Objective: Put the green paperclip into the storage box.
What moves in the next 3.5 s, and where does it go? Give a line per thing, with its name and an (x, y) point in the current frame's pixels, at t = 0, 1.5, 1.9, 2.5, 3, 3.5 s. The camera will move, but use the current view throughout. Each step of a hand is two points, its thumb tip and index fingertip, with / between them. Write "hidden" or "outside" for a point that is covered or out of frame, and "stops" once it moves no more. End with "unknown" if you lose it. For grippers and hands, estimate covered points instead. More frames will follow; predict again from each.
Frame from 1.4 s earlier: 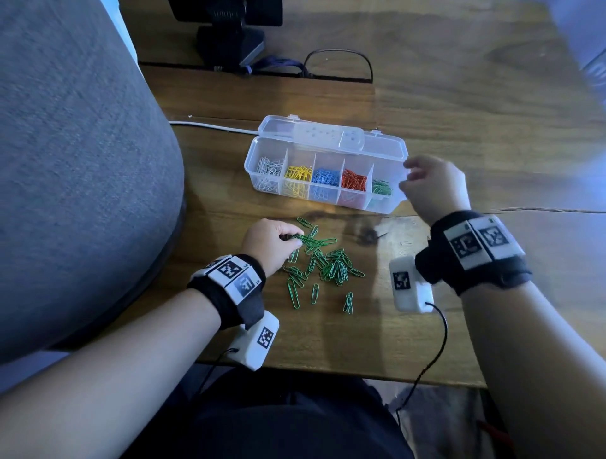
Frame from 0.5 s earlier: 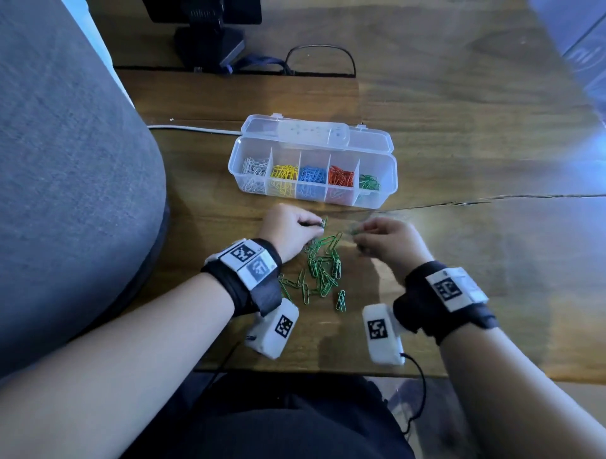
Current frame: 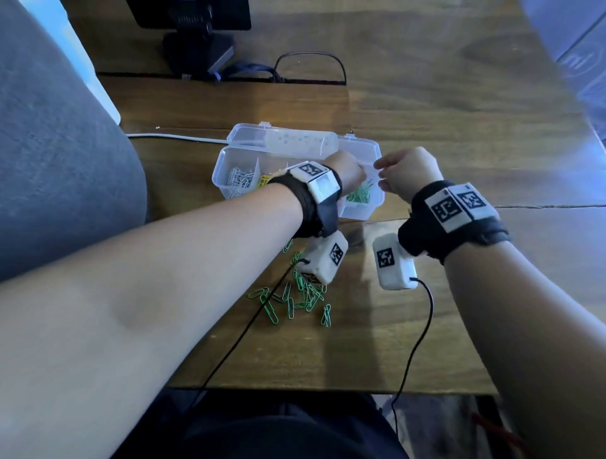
pile of green paperclips: (303, 292) (303, 292) (295, 290) (295, 283) (277, 294) (277, 294)
left hand: (362, 171)/(361, 182) (228, 311)/(220, 275) (295, 311)/(288, 264) (295, 273)/(296, 266) (361, 183)/(357, 177) (346, 181)/(378, 170)
right hand: (389, 172)/(370, 168) (334, 301)/(332, 267) (309, 303)/(315, 259) (326, 277)/(323, 268) (383, 193)/(381, 187) (399, 171)/(379, 168)

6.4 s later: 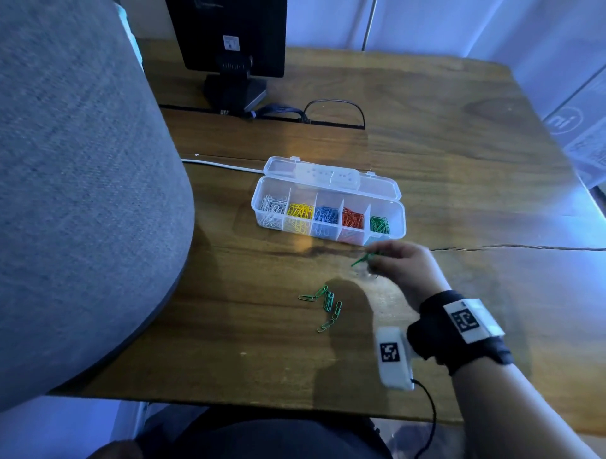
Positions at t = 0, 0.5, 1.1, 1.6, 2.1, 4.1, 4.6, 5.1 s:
right hand: (367, 264)/(367, 255) (401, 204)/(387, 202) (322, 293)/(321, 288) (400, 309)/(395, 296) (347, 333)/(350, 298) (348, 297)/(323, 272) (342, 307)/(326, 300) (331, 306)/(333, 306)

